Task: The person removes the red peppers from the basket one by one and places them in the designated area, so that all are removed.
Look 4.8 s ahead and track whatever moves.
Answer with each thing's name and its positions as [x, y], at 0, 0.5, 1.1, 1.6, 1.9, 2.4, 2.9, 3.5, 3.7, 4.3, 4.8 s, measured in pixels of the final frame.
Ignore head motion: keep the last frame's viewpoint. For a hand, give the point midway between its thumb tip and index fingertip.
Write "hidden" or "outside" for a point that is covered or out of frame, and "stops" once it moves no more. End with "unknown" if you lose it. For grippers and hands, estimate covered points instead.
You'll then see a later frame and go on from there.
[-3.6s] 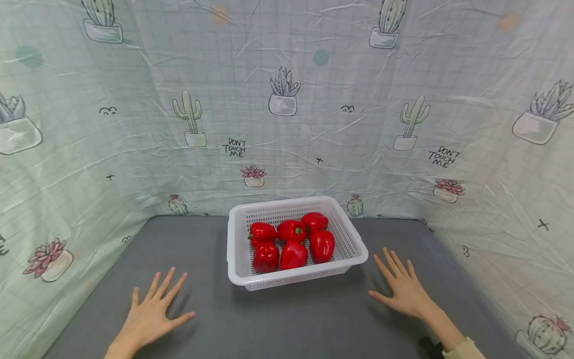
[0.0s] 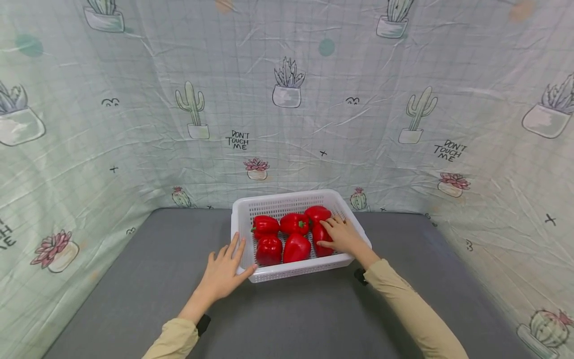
red bell pepper: [323, 239] [325, 238] [323, 234] [326, 233] [330, 232] [340, 230] [349, 228] [365, 223] [372, 223] [387, 219] [388, 219]
right hand: [318, 233] [318, 240] [321, 240] [320, 235] [323, 233] [332, 230] [342, 228] [362, 222] [367, 222] [382, 219] [382, 216]

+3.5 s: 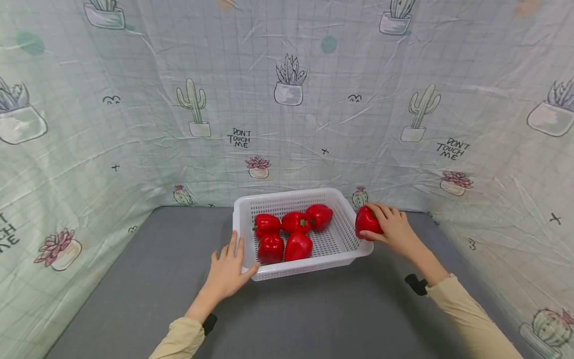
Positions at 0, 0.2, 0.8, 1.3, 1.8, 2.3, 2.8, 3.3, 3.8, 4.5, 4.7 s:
red bell pepper: [368, 222] [375, 222] [389, 218] [391, 219] [390, 222] stops
right hand: [364, 221] [369, 221] [384, 218] [384, 215] [384, 216] [382, 219] [380, 222] [380, 223] [379, 222] [368, 222] [360, 225]

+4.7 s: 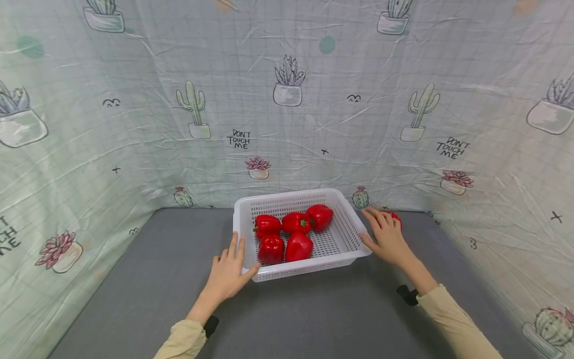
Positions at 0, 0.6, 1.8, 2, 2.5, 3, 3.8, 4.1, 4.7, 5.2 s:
red bell pepper: [299, 247] [299, 247] [299, 247] [299, 247] [299, 246] [298, 244] [300, 243] [302, 242] [312, 239] [326, 235]
right hand: [360, 225] [322, 235] [295, 241] [295, 242] [295, 242] [295, 242] [296, 243] [297, 242] [306, 239] [320, 236]

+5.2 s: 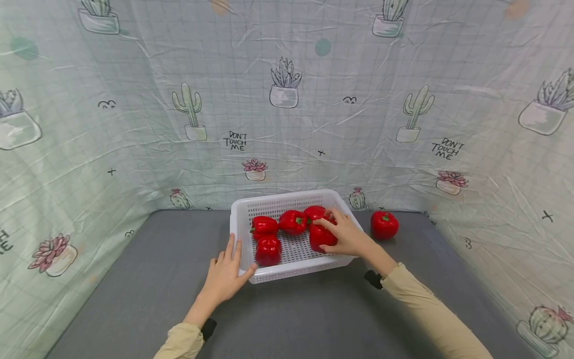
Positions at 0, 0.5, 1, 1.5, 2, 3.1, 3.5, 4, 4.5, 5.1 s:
red bell pepper: [323, 236] [340, 232] [355, 230] [375, 229] [396, 226] [414, 219] [412, 223] [409, 228] stops
right hand: [317, 237] [332, 234] [347, 234] [367, 233] [389, 231] [413, 218] [410, 221] [407, 226] stops

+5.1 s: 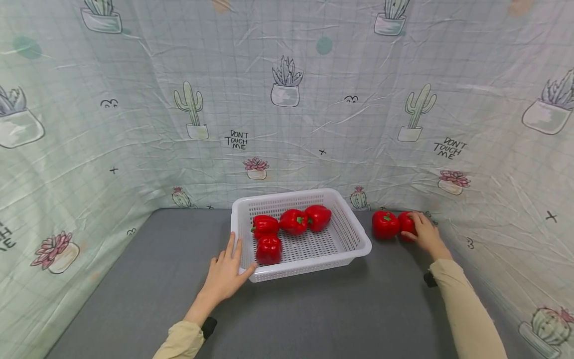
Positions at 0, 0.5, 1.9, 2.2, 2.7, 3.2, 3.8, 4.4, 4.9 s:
right hand: [404, 224] [405, 227] [378, 221] [367, 217] [333, 200] [309, 195] [290, 211] [289, 230] [290, 231]

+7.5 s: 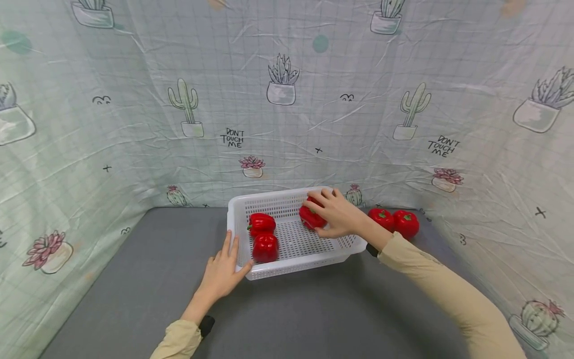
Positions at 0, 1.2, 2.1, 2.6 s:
red bell pepper: [314, 212] [363, 219] [386, 233] [391, 238]
right hand: [308, 217] [355, 219] [382, 232] [387, 235]

